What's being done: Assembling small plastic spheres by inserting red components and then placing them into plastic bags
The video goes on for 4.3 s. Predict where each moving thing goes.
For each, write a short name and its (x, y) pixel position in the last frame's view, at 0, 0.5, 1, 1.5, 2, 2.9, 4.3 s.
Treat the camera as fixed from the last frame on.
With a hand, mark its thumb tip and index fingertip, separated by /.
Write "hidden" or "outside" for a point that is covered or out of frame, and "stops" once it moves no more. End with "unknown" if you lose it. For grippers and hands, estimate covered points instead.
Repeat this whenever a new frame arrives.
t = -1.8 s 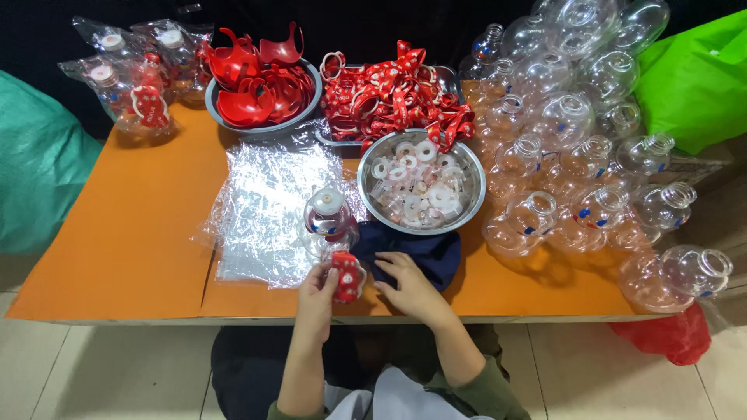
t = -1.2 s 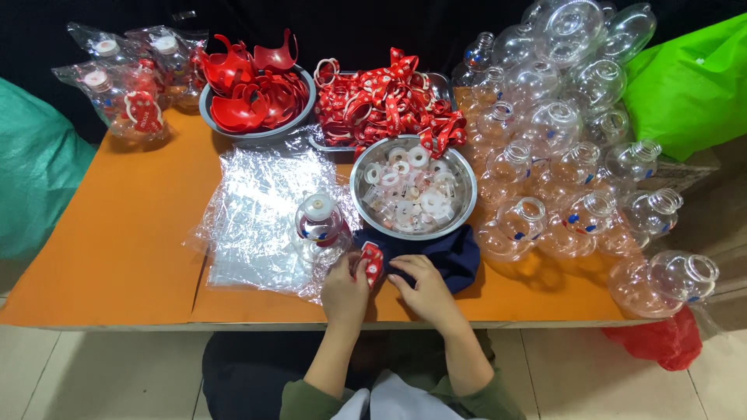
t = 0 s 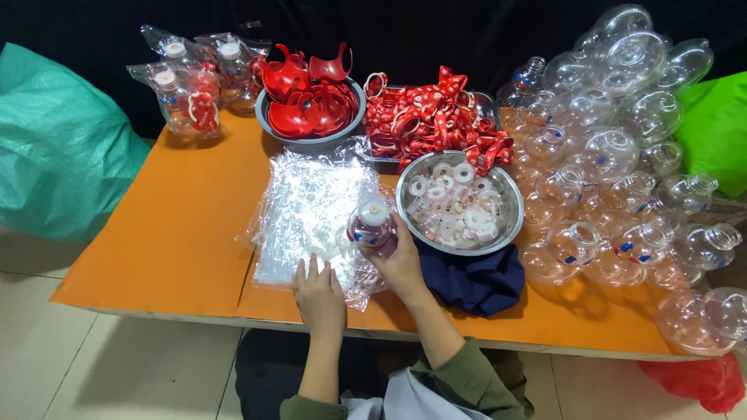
clear round bottle with white cap and red insert: (371, 234) (402, 226) (412, 225) (388, 234) stops
clear plastic bag: (313, 222) (313, 222) (313, 222) (322, 231) (262, 258) (292, 319) (381, 294)
left hand: (333, 273)/(329, 264) (327, 274)/(316, 260) (316, 279)/(304, 268) (322, 256)/(315, 251) (257, 290)/(248, 270) (267, 335)/(275, 314) (312, 301)/(307, 287)
right hand: (357, 252)/(389, 212) (391, 242)/(430, 217) (411, 250)/(437, 228) (380, 256)/(406, 224) (375, 254)/(413, 214) (442, 274)/(423, 231) (456, 285)/(421, 261)

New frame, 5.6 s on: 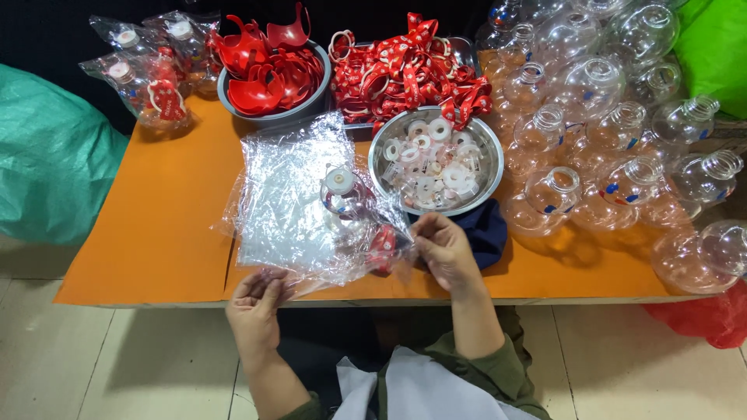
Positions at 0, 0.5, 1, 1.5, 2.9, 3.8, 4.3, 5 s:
clear plastic bag: (344, 257) (337, 282) (285, 272) (274, 255) (271, 262) (263, 262) (268, 265) (266, 273)
left hand: (274, 283)/(266, 272) (262, 287)/(254, 276) (225, 293)/(208, 285) (367, 304)/(324, 272) (312, 271)/(306, 258) (266, 280)/(261, 263) (285, 276)/(287, 262) (275, 268)/(270, 254)
right hand: (415, 242)/(419, 226) (416, 239)/(415, 208) (370, 254)/(369, 223) (330, 239)/(329, 213) (330, 271)/(307, 254) (310, 289)/(297, 263) (309, 271)/(303, 261) (301, 308)/(285, 265)

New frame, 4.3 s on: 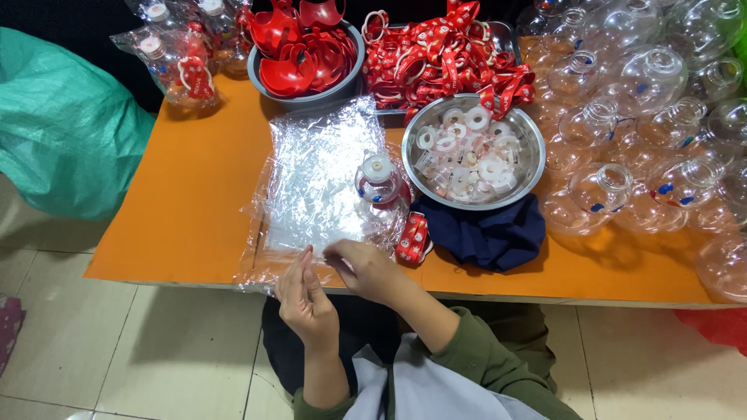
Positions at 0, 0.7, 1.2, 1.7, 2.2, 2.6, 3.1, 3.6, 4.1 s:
clear round bottle with white cap and red insert: (381, 190) (381, 190) (381, 190) (381, 190) (382, 195) (390, 200) (398, 228) (405, 214) (400, 212)
clear plastic bag: (294, 257) (292, 264) (289, 256) (313, 239) (309, 231) (306, 234) (313, 237) (318, 237) (320, 234)
left hand: (311, 269)/(313, 255) (302, 261)/(297, 245) (309, 256)/(289, 247) (267, 239)/(240, 235) (270, 234)/(247, 229) (271, 237)/(265, 213) (301, 233)/(299, 206) (334, 237)/(336, 212) (349, 225)/(341, 199)
right hand: (334, 264)/(329, 254) (324, 301)/(310, 257) (325, 254)/(319, 226) (391, 176)/(433, 125) (369, 217)/(383, 168) (374, 223)/(393, 172) (422, 225)/(429, 192) (452, 202)/(430, 195) (432, 214)/(429, 198)

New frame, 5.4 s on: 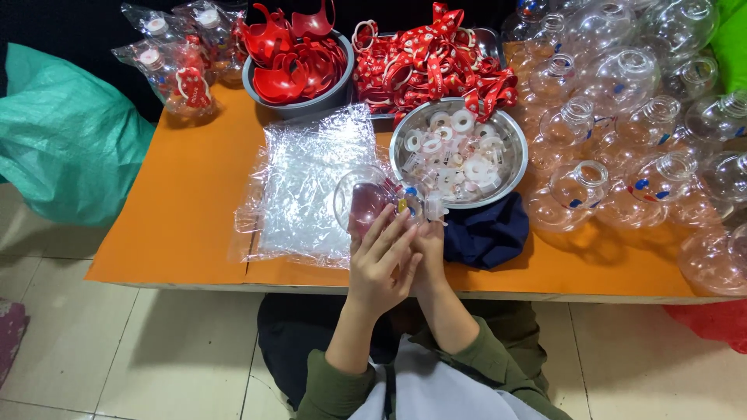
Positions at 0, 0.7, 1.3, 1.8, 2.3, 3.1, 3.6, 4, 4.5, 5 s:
clear round bottle with white cap and red insert: (379, 203) (370, 221) (332, 223) (332, 209) (325, 223) (320, 220) (330, 216) (329, 217) (322, 227) (329, 217)
clear plastic bag: (298, 228) (274, 218) (281, 217) (349, 222) (351, 232) (343, 228) (347, 225) (346, 226) (342, 239) (335, 226)
left hand: (423, 250)/(419, 227) (321, 262)/(343, 231) (290, 253)/(312, 217) (378, 247)/(357, 215) (293, 255)/(306, 213) (292, 253)/(307, 219) (293, 244)/(320, 218) (284, 253)/(319, 223) (282, 254)/(314, 224) (299, 250)/(342, 215)
right hand: (402, 225)/(409, 194) (379, 251)/(407, 214) (366, 251)/(396, 209) (371, 246)/(385, 216) (365, 252)/(381, 226) (360, 250)/(377, 216) (365, 239)/(375, 201) (364, 243)/(368, 207) (356, 253)/(365, 217) (341, 228)/(350, 192)

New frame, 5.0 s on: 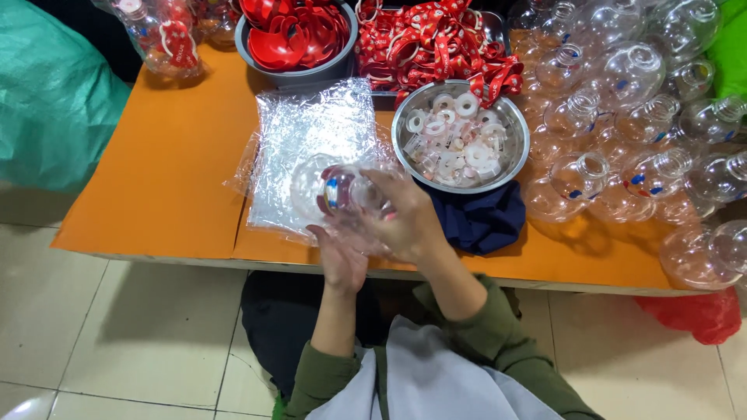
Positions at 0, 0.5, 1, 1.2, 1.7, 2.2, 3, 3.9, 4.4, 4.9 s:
clear round bottle with white cap and red insert: (338, 195) (324, 182) (328, 185) stops
folded red polka-dot strap: (399, 227) (399, 227) (399, 227) (399, 227) (400, 217) (398, 219) (403, 232) (394, 245) (375, 176) (338, 195)
clear plastic bag: (344, 204) (331, 191) (332, 193) (334, 193) (333, 195) (333, 195) (333, 195) (333, 195) (339, 199) (334, 201)
left hand: (298, 228)/(343, 195) (317, 217)/(350, 198) (316, 211)/(351, 194) (313, 217)/(356, 199) (367, 231)/(375, 222) (400, 239)/(390, 226) (397, 250)/(399, 237) (383, 253)/(374, 243) (361, 227)/(330, 229) (351, 224)/(343, 229)
right hand: (351, 206)/(362, 169) (318, 180)/(327, 165) (351, 181)/(335, 167) (374, 183)/(360, 173) (416, 203)/(410, 195) (406, 220)/(412, 203) (411, 240)/(414, 223) (410, 254)/(408, 232) (397, 189)/(397, 155) (350, 193)/(342, 171)

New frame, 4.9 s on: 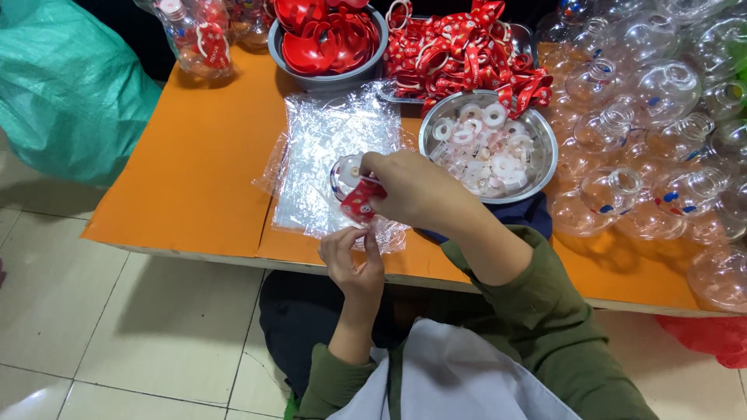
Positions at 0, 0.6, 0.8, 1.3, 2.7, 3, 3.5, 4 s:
clear round bottle with white cap and red insert: (353, 189) (353, 189) (353, 189) (353, 189) (357, 194) (349, 196) (355, 186) (401, 243)
folded red polka-dot strap: (364, 198) (355, 196) (353, 202) (350, 212) (355, 215) (347, 219) (374, 209) (428, 252)
clear plastic bag: (356, 204) (358, 203) (359, 204) (362, 202) (357, 199) (352, 195) (357, 194) (400, 236)
left hand: (374, 227)/(366, 232) (378, 231)/(376, 234) (382, 233)/(380, 236) (386, 233)/(383, 238) (384, 227)/(385, 222) (347, 236)/(319, 234) (324, 237)/(310, 225) (362, 216)/(372, 206)
right hand: (376, 197)/(368, 175) (369, 201)/(368, 174) (362, 211)/(359, 185) (353, 217)/(354, 203) (421, 163)/(405, 159) (410, 246)/(401, 188) (407, 174)/(389, 160) (456, 205)/(434, 192)

